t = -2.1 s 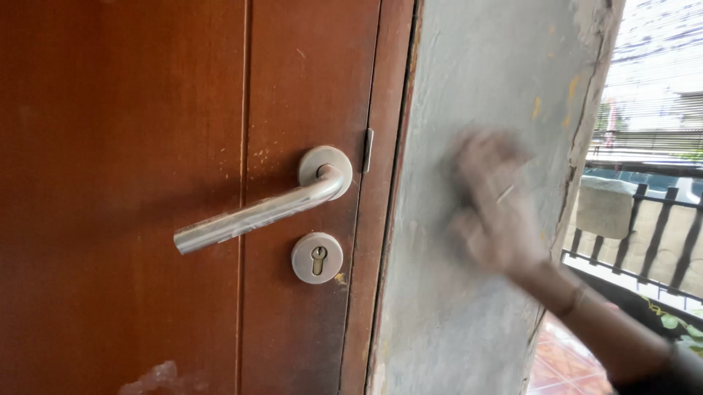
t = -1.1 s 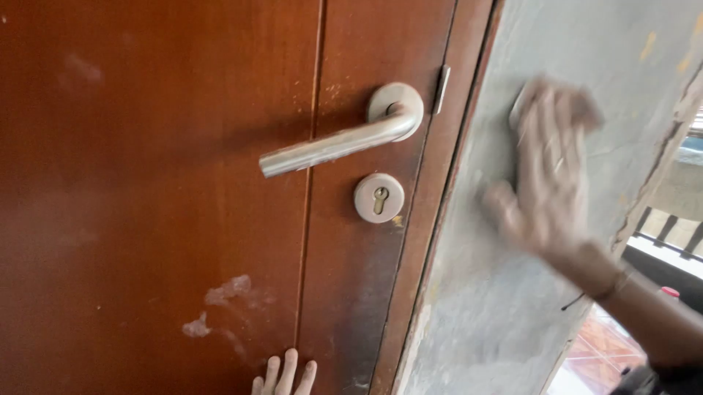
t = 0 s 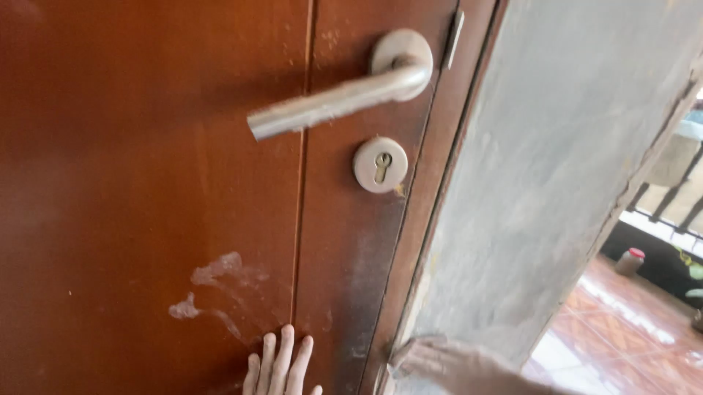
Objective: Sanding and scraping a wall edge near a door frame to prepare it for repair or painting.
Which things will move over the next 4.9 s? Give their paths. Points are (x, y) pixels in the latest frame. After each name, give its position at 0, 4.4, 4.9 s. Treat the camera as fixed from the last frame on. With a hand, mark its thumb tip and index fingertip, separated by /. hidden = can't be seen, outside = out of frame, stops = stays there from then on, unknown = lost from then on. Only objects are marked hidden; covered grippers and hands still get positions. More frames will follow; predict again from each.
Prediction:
folded brown sandpaper: (413, 351) outside (590, 296)
right hand: (438, 392)/(408, 361) outside unknown

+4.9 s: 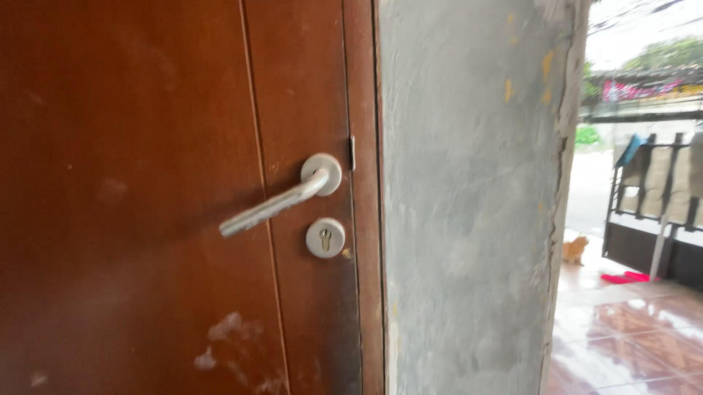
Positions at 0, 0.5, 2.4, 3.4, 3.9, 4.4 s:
folded brown sandpaper: (471, 280) outside outside (492, 327) (499, 289) (493, 269)

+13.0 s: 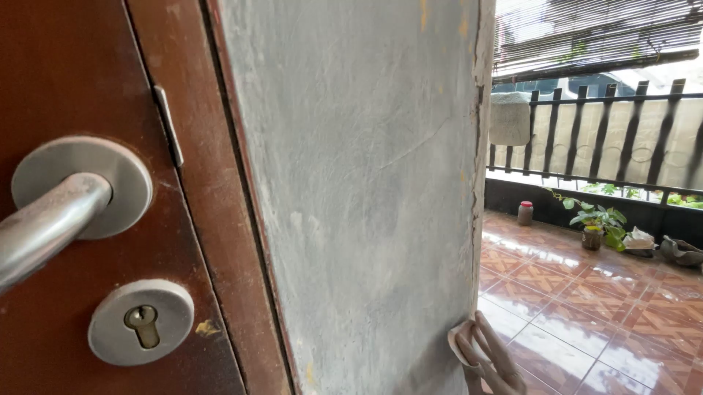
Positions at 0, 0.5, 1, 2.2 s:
folded brown sandpaper: (469, 343) outside outside outside

